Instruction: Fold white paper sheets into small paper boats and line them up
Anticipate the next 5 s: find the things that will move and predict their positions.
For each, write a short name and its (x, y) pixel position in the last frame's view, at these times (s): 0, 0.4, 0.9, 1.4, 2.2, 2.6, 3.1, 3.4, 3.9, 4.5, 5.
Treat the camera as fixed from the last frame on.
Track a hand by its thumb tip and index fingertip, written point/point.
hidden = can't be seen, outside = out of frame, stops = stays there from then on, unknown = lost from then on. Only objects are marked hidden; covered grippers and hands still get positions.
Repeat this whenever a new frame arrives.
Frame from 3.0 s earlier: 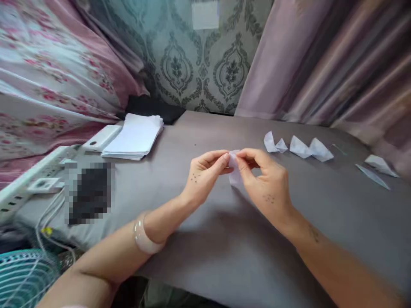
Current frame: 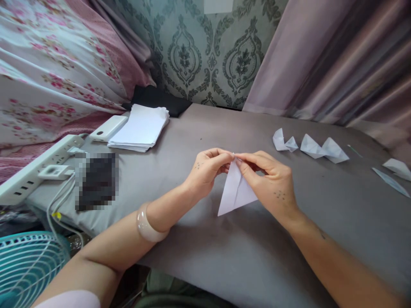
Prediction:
folded white paper sheet: (235, 190) (236, 192) (244, 191) (243, 193) (241, 192) (243, 194) (248, 181) (251, 180) (236, 165) (238, 161) (234, 176)
left hand: (236, 158)/(233, 159) (234, 157)/(234, 158) (238, 155)/(234, 160) (243, 159)/(238, 163) (244, 159)/(236, 164) (243, 161)/(238, 165) (248, 169)/(248, 169) (249, 172)/(249, 171) (238, 171)/(236, 167) (230, 167)/(229, 163) (222, 174)/(230, 163)
right hand: (242, 161)/(233, 157) (246, 166)/(230, 159) (253, 156)/(243, 159) (242, 165)/(236, 170) (237, 164)/(234, 170) (238, 166)/(236, 170) (250, 155)/(250, 160) (253, 153)/(251, 158) (245, 158)/(246, 144) (242, 169)/(241, 159) (243, 177)/(239, 165)

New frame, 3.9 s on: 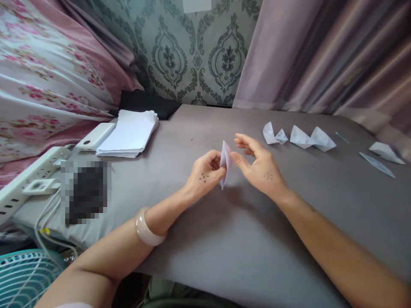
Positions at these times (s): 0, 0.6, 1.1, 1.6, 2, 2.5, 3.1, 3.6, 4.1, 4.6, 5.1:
folded white paper sheet: (225, 163) (228, 158) (227, 173) (224, 169) (221, 166) (221, 168) (225, 166) (225, 166) (225, 167) (228, 167) (233, 173)
left hand: (227, 168)/(226, 164) (220, 164)/(220, 160) (214, 172)/(221, 160) (222, 163)/(223, 159) (223, 161)/(224, 151) (227, 160)/(222, 149) (227, 159)/(223, 148) (228, 162)/(225, 151) (224, 153)/(223, 159) (228, 161)/(223, 166) (229, 168)/(226, 163)
right hand: (232, 155)/(233, 141) (233, 166)/(231, 156) (235, 173)/(230, 161) (231, 166)/(229, 166) (237, 165)/(229, 158) (239, 168)/(224, 152) (238, 174)/(223, 155) (232, 159)/(226, 161) (231, 159)/(227, 161) (235, 155)/(230, 161) (233, 157)/(230, 167)

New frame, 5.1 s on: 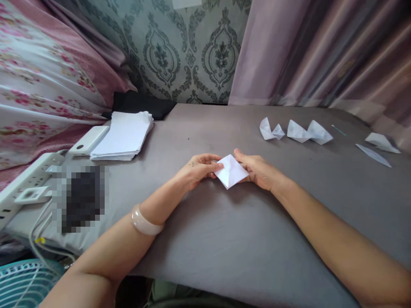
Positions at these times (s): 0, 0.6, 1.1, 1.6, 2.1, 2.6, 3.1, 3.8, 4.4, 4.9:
folded white paper sheet: (231, 171) (230, 174) (230, 172) (225, 177) stops
left hand: (227, 166)/(224, 161) (221, 166)/(220, 170) (219, 169)/(217, 170) (215, 174)/(213, 170) (214, 179)/(224, 185) (220, 188)/(222, 185) (220, 180)/(217, 181) (215, 178)/(216, 180) (212, 173)/(212, 178) (218, 175)/(215, 174)
right hand: (231, 154)/(227, 165) (233, 171)/(231, 171) (234, 168)/(231, 170) (234, 173)/(239, 171) (239, 189)/(223, 181) (236, 198)/(223, 185) (235, 181)/(229, 181) (239, 179)/(233, 181) (240, 176)/(240, 181) (240, 173)/(240, 178)

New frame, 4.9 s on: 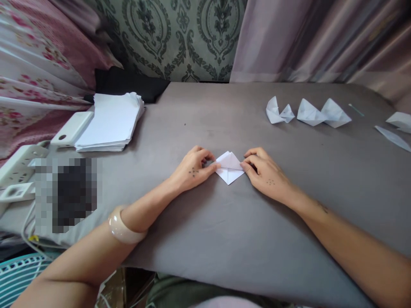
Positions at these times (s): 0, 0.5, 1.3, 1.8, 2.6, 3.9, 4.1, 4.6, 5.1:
left hand: (218, 166)/(216, 164) (221, 168)/(221, 169) (221, 159)/(218, 166) (218, 162)/(217, 160) (217, 160)/(215, 158) (220, 164)/(229, 165) (219, 163)/(230, 164) (218, 159)/(228, 161) (216, 157)/(223, 158)
right hand: (243, 162)/(243, 168) (233, 170)/(228, 169) (239, 161)/(239, 168) (238, 163)/(242, 170) (238, 162)/(244, 169) (256, 171)/(241, 169) (254, 171)/(242, 172) (232, 181)/(226, 166) (233, 180)/(224, 166)

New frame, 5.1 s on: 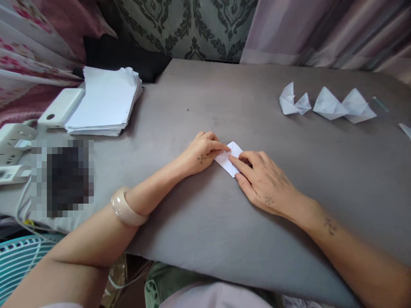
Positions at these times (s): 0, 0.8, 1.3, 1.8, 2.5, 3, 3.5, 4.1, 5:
folded white paper sheet: (230, 159) (231, 159) (237, 159) (242, 165) (243, 143) (239, 155) (236, 154) stops
left hand: (221, 148)/(229, 150) (223, 156)/(214, 157) (228, 156)/(221, 157) (243, 149)/(236, 148) (245, 158)/(238, 151) (230, 158)/(228, 158) (227, 162)/(223, 161) (223, 153)/(221, 161) (224, 153)/(217, 159)
right hand: (239, 174)/(229, 159) (242, 172)/(231, 162) (244, 157)/(247, 139) (243, 162)/(237, 153) (255, 142)/(254, 141) (255, 157)/(245, 158) (247, 162)/(245, 162) (248, 153)/(249, 159) (246, 153)/(251, 160)

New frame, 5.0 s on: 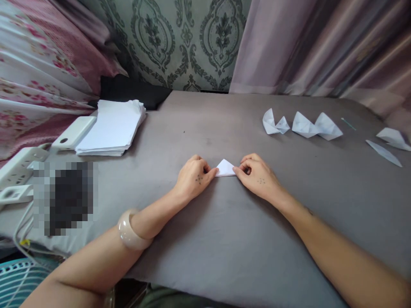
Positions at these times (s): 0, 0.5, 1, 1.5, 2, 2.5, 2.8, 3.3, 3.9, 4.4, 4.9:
folded white paper sheet: (225, 169) (225, 169) (229, 168) (227, 168) (223, 170) (223, 170) (223, 170) (225, 169) (226, 157) (243, 167) (239, 159)
left hand: (215, 169)/(209, 175) (216, 170)/(209, 176) (220, 173)/(231, 175) (216, 175)/(228, 178) (206, 178)/(215, 179) (200, 184)/(209, 183) (199, 184)/(207, 186) (220, 171)/(211, 177) (234, 162)/(227, 155) (240, 168)/(236, 166) (239, 166)/(234, 161)
right hand: (235, 169)/(240, 175) (235, 168)/(240, 174) (238, 169)/(244, 170) (234, 181)/(225, 179) (225, 186)/(220, 175) (229, 188)/(229, 175) (236, 185)/(232, 176) (232, 185)/(233, 181) (249, 160)/(247, 157) (244, 163)/(241, 169) (247, 165)/(243, 160)

